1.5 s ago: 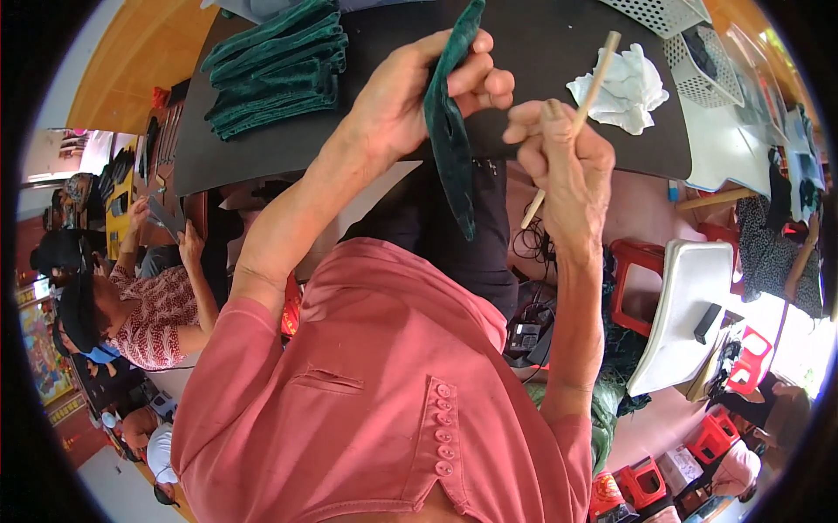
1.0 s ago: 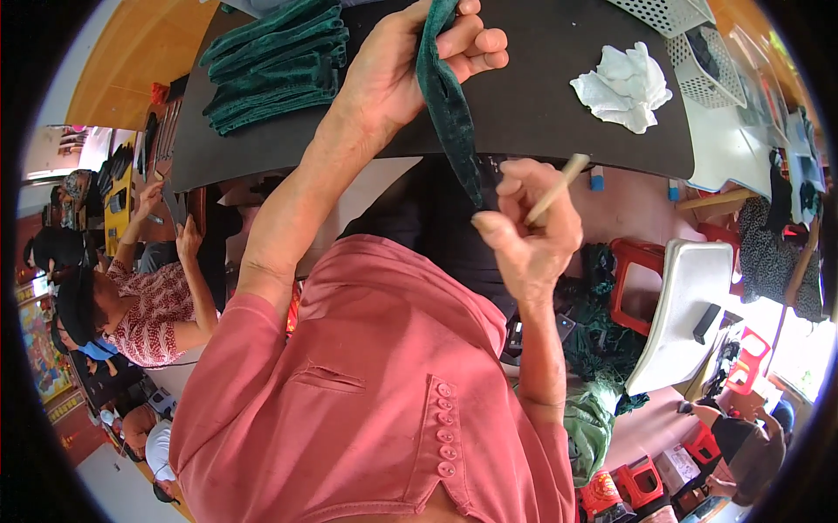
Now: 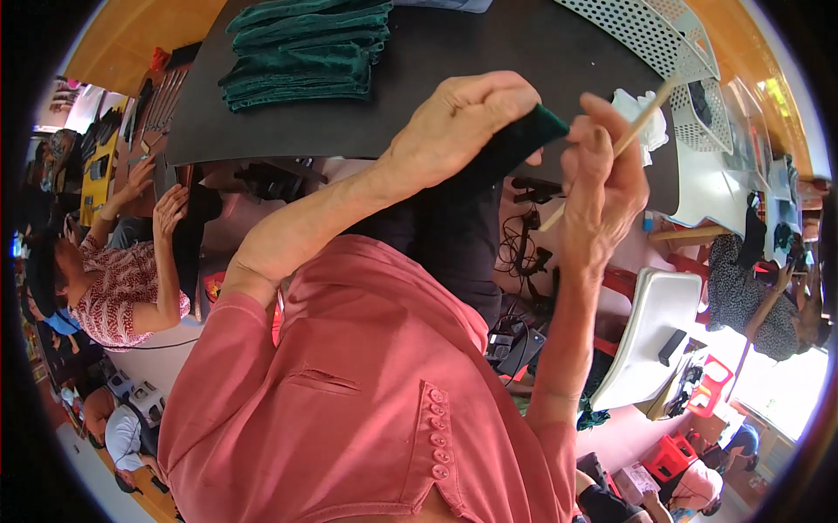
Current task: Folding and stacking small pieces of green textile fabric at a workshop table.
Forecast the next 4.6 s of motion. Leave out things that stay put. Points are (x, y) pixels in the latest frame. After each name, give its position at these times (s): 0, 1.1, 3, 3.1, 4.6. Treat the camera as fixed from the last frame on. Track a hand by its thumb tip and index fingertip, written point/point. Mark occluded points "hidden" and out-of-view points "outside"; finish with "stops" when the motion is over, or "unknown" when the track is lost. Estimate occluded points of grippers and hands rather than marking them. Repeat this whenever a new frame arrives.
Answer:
dark green velvet strip: (498, 154) (403, 152) (334, 66) (337, 66) (296, 71)
wooden stick: (613, 154) (544, 118) (535, 111) (543, 107) (561, 69)
crumpled white tissue: (642, 122) (642, 122) (642, 122) (642, 122) (616, 133)
left hand: (523, 94)/(536, 118) (348, 158)/(351, 162) (319, 70)/(338, 50) (317, 69)/(334, 50) (518, 179)/(528, 166)
right hand: (596, 125)/(588, 114) (485, 122)/(487, 124) (534, 89)/(520, 78) (545, 77)/(530, 70) (633, 116)/(639, 124)

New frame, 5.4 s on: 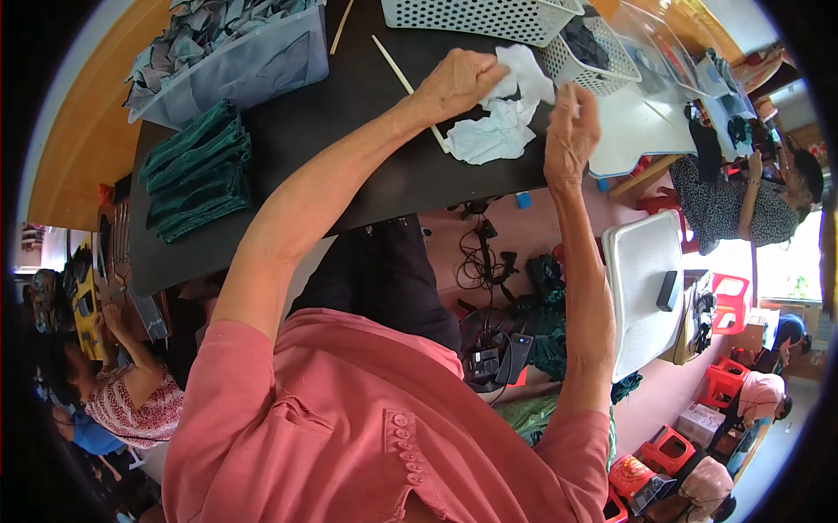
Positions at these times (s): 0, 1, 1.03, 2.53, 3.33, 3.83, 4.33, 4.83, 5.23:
crumpled white tissue: (511, 105) (524, 86) (522, 84) (505, 111) stops
green fabric strip with grey-blue backing: hidden hidden hidden hidden (270, 33) (325, 212) (385, 263) (384, 274) (386, 262)
left hand: (504, 74)/(479, 82) (503, 104)/(494, 101) (501, 108)/(493, 105) (398, 205)/(398, 193) (367, 202)/(374, 171) (287, 170)/(335, 166) (355, 237)/(387, 240) (345, 252)/(359, 249) (362, 257)/(371, 249)
right hand: (560, 89)/(552, 92) (573, 67)/(564, 74) (567, 62)/(560, 69) outside (295, 1)/(293, 4) (427, 259)/(421, 234) (415, 272)/(419, 265) (420, 277)/(423, 268) (406, 281)/(413, 264)

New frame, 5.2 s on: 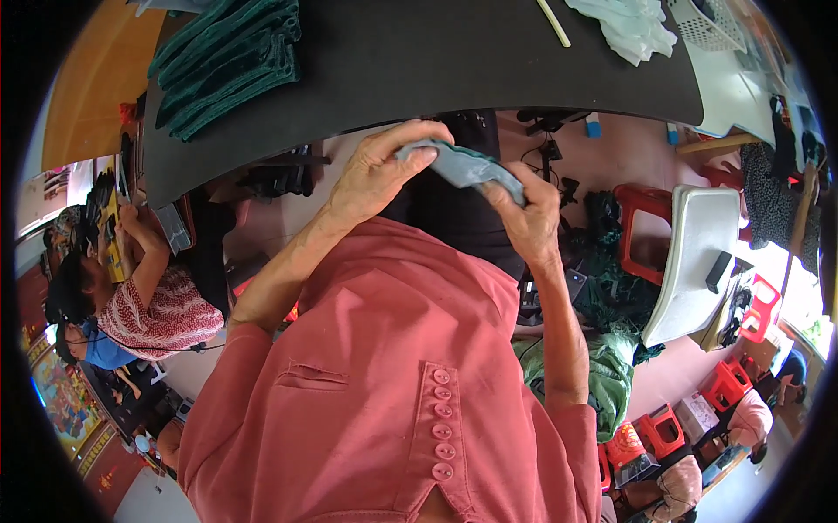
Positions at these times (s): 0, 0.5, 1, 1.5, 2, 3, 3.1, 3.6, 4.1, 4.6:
green fabric strip with grey-blue backing: (463, 165) (449, 145) (470, 150) (466, 170) (457, 172) (449, 144) (443, 141) (447, 160) (465, 171) (466, 182)
left hand: (440, 153)/(449, 146) (458, 155)/(448, 188) (472, 180)/(464, 183) (460, 170)/(454, 181) (447, 170)/(451, 177) (437, 178)/(443, 171) (438, 180)/(430, 181) (436, 162)/(452, 170) (464, 175)/(464, 209) (451, 155)/(450, 181)
right hand: (483, 191)/(492, 172) (473, 191)/(480, 176) (480, 172)/(478, 172) (479, 169)/(468, 180) (476, 167)/(465, 173) (449, 155)/(458, 127) (451, 155)/(461, 120) (459, 154)/(457, 139) (468, 144)/(455, 125) (472, 156)/(476, 123)

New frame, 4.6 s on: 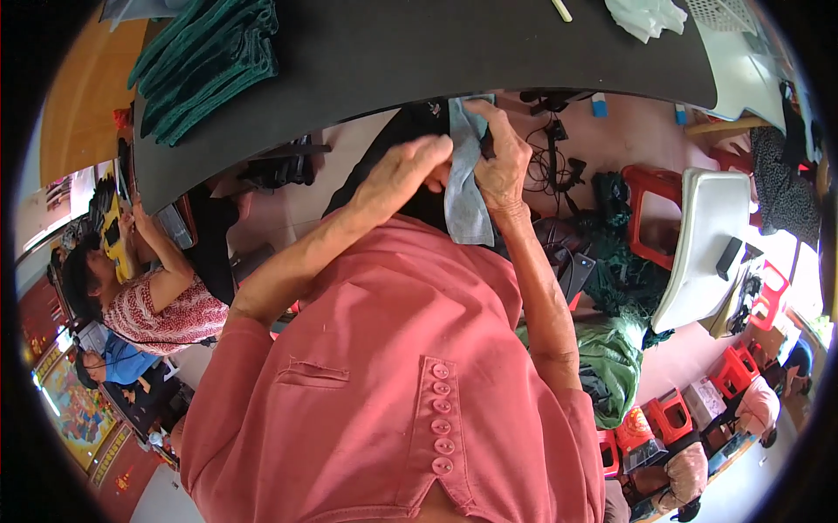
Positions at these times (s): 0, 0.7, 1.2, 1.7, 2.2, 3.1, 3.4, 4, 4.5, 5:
left hand: (447, 143)/(448, 170) (465, 147)/(469, 163) (442, 135)/(446, 159) (453, 138)/(456, 154) (460, 163)/(458, 177) (460, 152)/(453, 172) (460, 151)/(452, 165) (456, 143)/(452, 155) (447, 150)/(446, 165) (457, 160)/(452, 176)
right hand: (471, 142)/(473, 107) (460, 147)/(472, 116) (452, 146)/(459, 134) (462, 147)/(470, 127) (461, 152)/(471, 134) (461, 151)/(472, 139) (461, 145)/(478, 143) (461, 145)/(472, 134) (461, 154)/(473, 139) (470, 140)/(478, 127)

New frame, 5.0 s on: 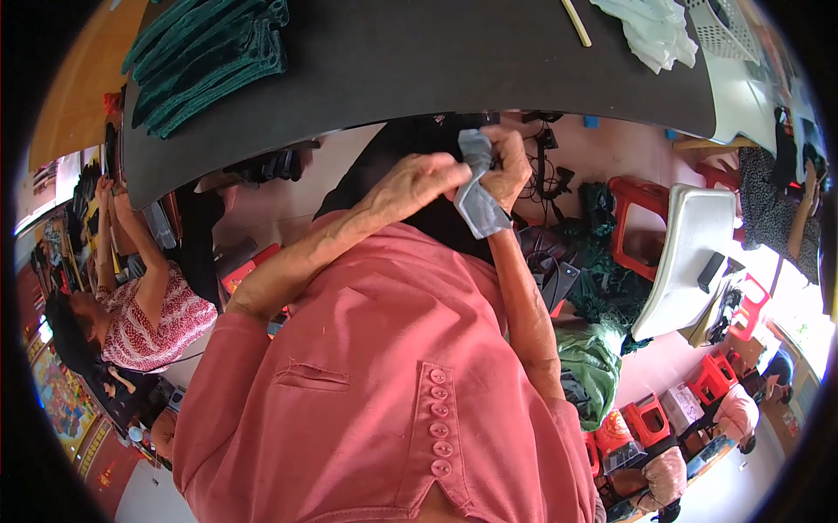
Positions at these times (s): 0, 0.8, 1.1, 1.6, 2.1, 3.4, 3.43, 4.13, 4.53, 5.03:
green fabric strip with grey-blue backing: (477, 186) (468, 162) (469, 162) (456, 170) (462, 153) (458, 164) (458, 166) (426, 150) (445, 158) (458, 190)
left hand: (460, 169)/(451, 183) (453, 154)/(453, 151) (453, 155)/(451, 153) (443, 156)/(441, 158) (446, 153)/(441, 157) (438, 155)/(450, 135) (440, 160)/(450, 143) (406, 158)/(404, 158) (414, 163)/(422, 174) (445, 178)/(447, 125)
right hand: (471, 149)/(481, 136) (466, 163)/(469, 149) (466, 160)/(469, 149) (460, 167)/(457, 151) (460, 165)/(456, 147) (503, 154)/(476, 126) (502, 154)/(475, 127) (534, 175)/(507, 154) (468, 180)/(464, 156) (474, 178)/(470, 193)

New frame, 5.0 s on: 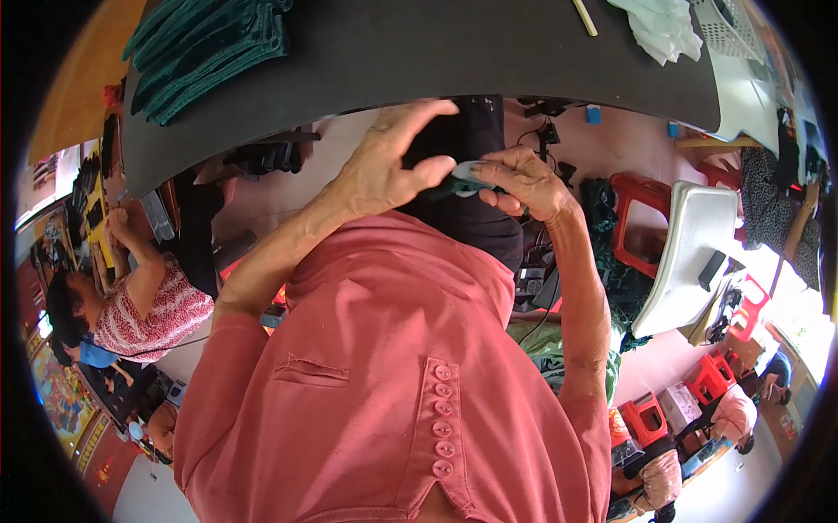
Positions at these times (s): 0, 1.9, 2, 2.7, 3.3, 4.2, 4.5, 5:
green fabric strip with grey-blue backing: (461, 180) (482, 157) (483, 155) (479, 155) (471, 165) (466, 169) (466, 172) (483, 141)
left hand: (448, 167)/(450, 113) (479, 202)/(459, 202) (477, 200)/(459, 200) (481, 138)/(492, 150) (485, 118)/(495, 134) (481, 132)/(491, 149) (485, 141)/(487, 158) (474, 159)/(475, 150)
right hand: (477, 168)/(473, 184) (494, 153)/(492, 115) (495, 151)/(496, 110) (503, 146)/(531, 103) (497, 147)/(517, 107) (487, 147)/(503, 114) (485, 148)/(485, 126) (491, 153)/(495, 123)

